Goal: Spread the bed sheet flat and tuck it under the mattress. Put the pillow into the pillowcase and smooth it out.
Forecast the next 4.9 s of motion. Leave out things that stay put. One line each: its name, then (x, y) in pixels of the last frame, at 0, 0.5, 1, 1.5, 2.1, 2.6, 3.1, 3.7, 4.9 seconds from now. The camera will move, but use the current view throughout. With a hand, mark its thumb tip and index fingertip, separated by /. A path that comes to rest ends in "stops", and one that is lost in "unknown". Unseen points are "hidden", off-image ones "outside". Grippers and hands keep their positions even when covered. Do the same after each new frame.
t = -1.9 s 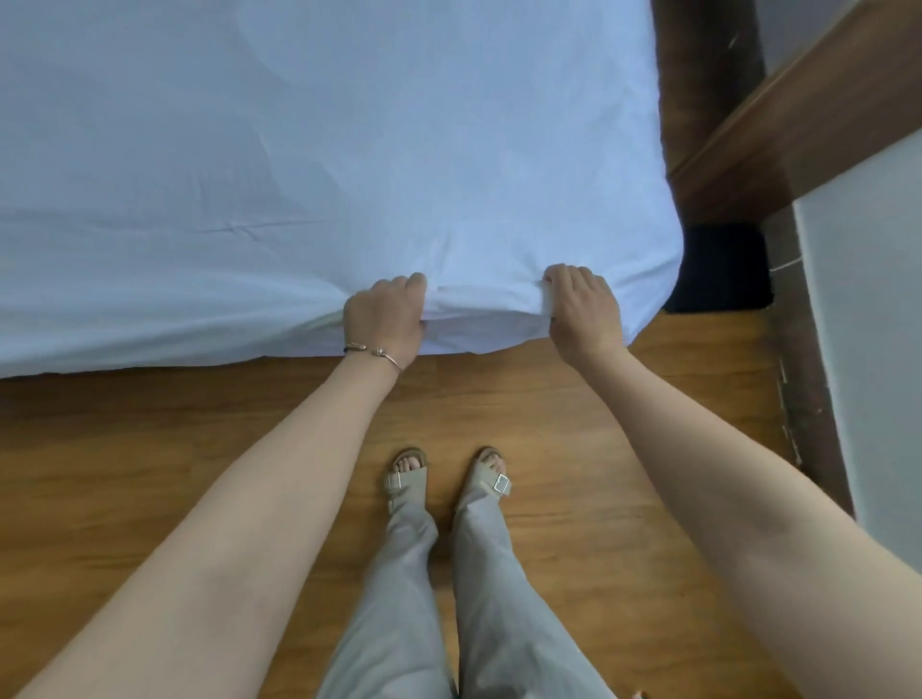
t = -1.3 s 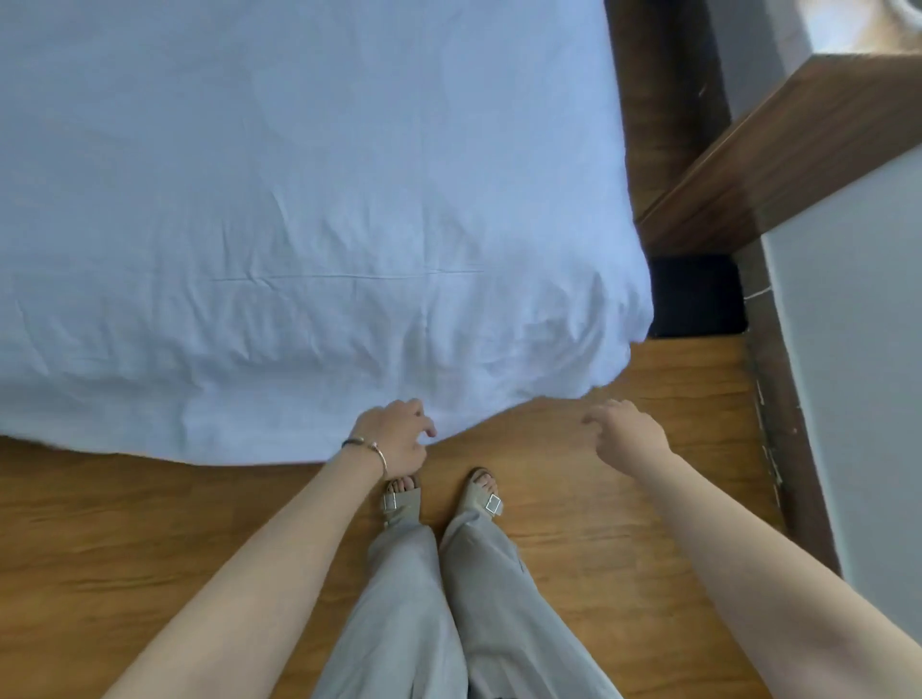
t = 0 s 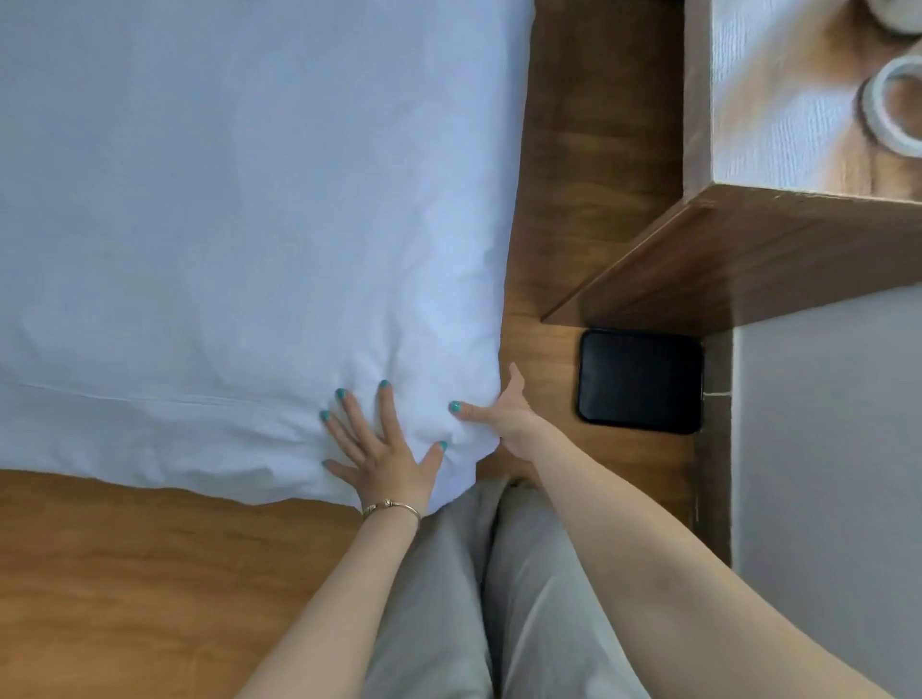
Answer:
white duvet sheet: (267, 238) (269, 221) (154, 183) (154, 183) (154, 183) (154, 183) (154, 183) outside outside
left hand: (443, 451)/(382, 389) (460, 451)/(412, 404) (455, 389)/(431, 373) (393, 260)/(363, 271) (368, 13)/(350, 64) outside outside outside outside
right hand: (446, 406)/(509, 367) (556, 446)/(560, 431) (501, 338)/(506, 310) (436, 216)/(447, 197) outside outside outside outside outside

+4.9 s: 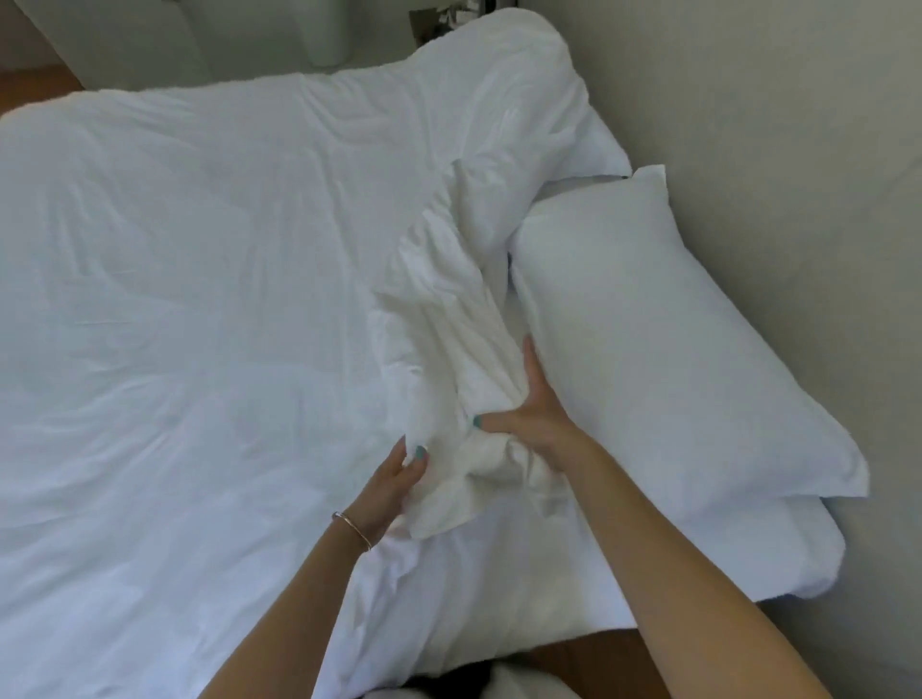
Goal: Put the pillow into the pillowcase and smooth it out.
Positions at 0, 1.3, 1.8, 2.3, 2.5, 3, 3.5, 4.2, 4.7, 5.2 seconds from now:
white duvet sheet: (274, 317) (526, 319) (476, 327) (486, 310) (494, 310) (387, 306) (310, 272) (404, 152) (456, 175) (471, 176)
left hand: (432, 444)/(444, 438) (684, 513)/(686, 449) (740, 526)/(703, 441) (738, 435)/(741, 414) (757, 435)/(734, 389) (382, 506)/(388, 485) (286, 385)/(289, 333) (303, 122)/(290, 103) (416, 195)/(404, 196) (457, 190)/(441, 186)
right hand: (474, 421)/(524, 340) (875, 545)/(872, 510) (902, 505)/(868, 404) (785, 506)/(760, 385) (755, 424)/(722, 355) (738, 351)/(776, 348) (776, 308)/(776, 283) (611, 80)/(603, 79) (557, 164)/(554, 159) (549, 167)/(564, 146)

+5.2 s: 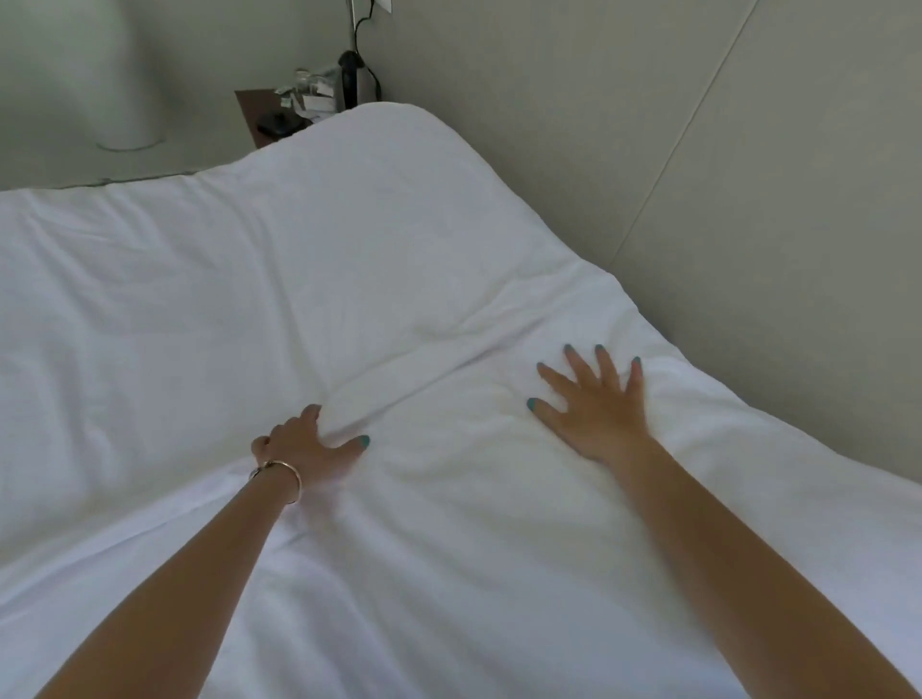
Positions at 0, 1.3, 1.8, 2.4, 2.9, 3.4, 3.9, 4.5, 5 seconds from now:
white duvet sheet: (382, 411) (335, 375) (325, 385) (347, 359) (342, 367) (379, 348) (371, 335) (246, 408) outside
left hand: (357, 433)/(323, 417) (421, 509)/(349, 430) (380, 525)/(299, 445) (381, 516)/(302, 437) (370, 405)/(350, 379) (335, 304)/(318, 297) (456, 347)/(406, 306) (257, 514)/(218, 475) outside
right hand: (532, 395)/(544, 348) (499, 394)/(506, 351) (487, 393)/(506, 349) (509, 373)/(519, 356) (485, 318)/(491, 305) (526, 263)/(529, 244) (520, 275)/(512, 245) (336, 417)/(311, 375) (61, 562)/outside

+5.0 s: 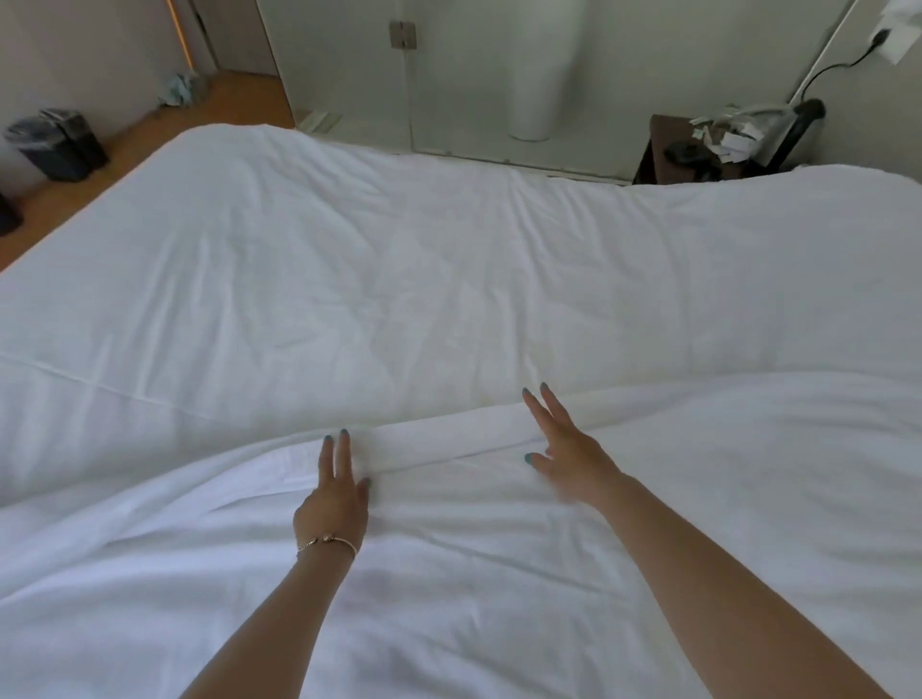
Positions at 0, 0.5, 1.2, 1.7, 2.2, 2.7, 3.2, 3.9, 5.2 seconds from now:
white duvet sheet: (454, 404) (364, 392) (396, 370) (410, 345) (428, 351) (441, 387) (379, 390) (259, 388) (2, 358)
left hand: (361, 474)/(336, 426) (217, 418)/(219, 402) (293, 360)/(299, 354) (312, 328)/(306, 331) (368, 350)/(336, 315) (422, 466)/(399, 421) (404, 471)/(397, 429) (185, 475)/(190, 434) outside
right hand: (532, 456)/(526, 388) (481, 379)/(480, 387) (440, 395)/(474, 360) (463, 369)/(494, 359) (446, 384)/(466, 351) (443, 469)/(462, 433) (446, 475)/(465, 439) (261, 466)/(297, 438) (35, 383)/(71, 327)

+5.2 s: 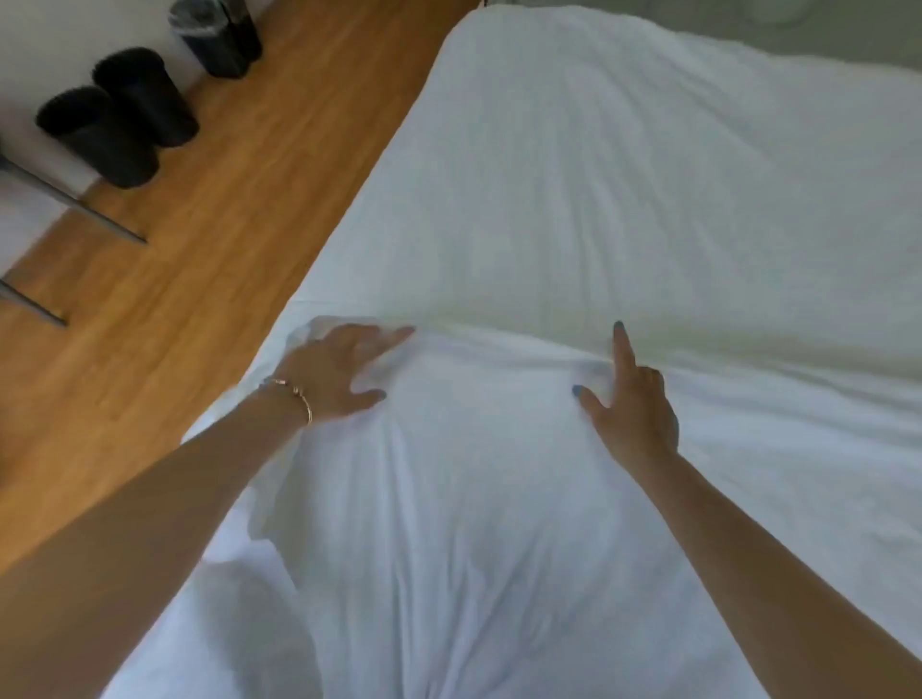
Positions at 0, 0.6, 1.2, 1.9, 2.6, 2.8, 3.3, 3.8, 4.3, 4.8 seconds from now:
white duvet sheet: (562, 360) (550, 346) (534, 342) (525, 317) (506, 303) (503, 302) (548, 283) (566, 307) (744, 342) (801, 330)
left hand: (400, 409)/(403, 338) (380, 498)/(330, 437) (318, 411)/(289, 334) (296, 304)/(288, 244) (334, 332)/(338, 248) (326, 301)/(321, 251) (347, 259)/(330, 193) (456, 327)/(431, 289) (696, 303)/(685, 308) (713, 277)/(693, 270)
right hand: (575, 388)/(622, 322) (512, 446)/(553, 382) (524, 419)/(535, 324) (525, 333)/(553, 283) (526, 341)/(562, 282) (544, 310)/(562, 304) (503, 313)/(525, 279) (521, 344)/(536, 313) (882, 348)/(873, 311) (896, 317)/(895, 308)

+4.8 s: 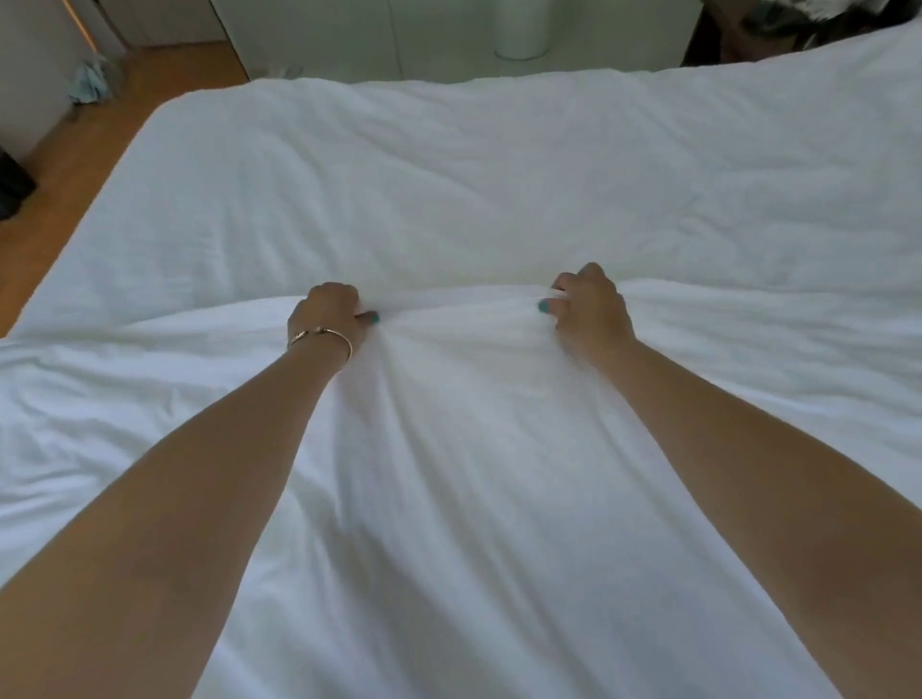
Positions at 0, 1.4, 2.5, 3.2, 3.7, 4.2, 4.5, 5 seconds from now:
white duvet sheet: (475, 346) (162, 338) (169, 324) (216, 377) (292, 385) (321, 457) (262, 518) (221, 528)
left hand: (367, 318)/(350, 316) outside (36, 379)/(26, 342) (99, 471)/(100, 425) (150, 593)/(164, 523) (181, 556)/(157, 492) outside/(119, 646) outside/(49, 633)
right hand: (550, 307)/(551, 298) (120, 358)/(115, 321) (108, 364)/(136, 323) (236, 452)/(269, 409) (290, 503)/(342, 458) (262, 644)/(343, 540) (273, 646)/(351, 541) (295, 627)/(361, 530)

